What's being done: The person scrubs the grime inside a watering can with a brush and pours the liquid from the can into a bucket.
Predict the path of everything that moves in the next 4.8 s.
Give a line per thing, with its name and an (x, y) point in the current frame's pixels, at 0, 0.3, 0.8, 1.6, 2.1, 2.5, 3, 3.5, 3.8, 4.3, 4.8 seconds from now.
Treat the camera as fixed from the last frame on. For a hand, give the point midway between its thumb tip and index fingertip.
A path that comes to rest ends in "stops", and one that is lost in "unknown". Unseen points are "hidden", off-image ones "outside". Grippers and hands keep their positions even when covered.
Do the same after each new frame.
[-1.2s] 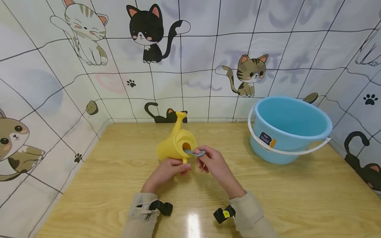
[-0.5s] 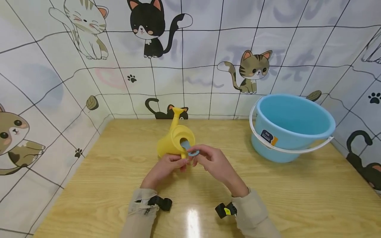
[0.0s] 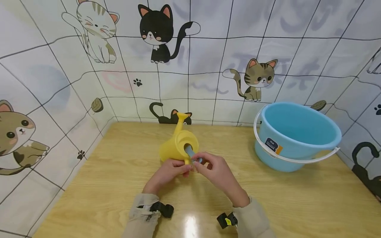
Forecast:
right hand: (195, 162) (198, 159) (202, 153) (195, 158) (198, 154) stops

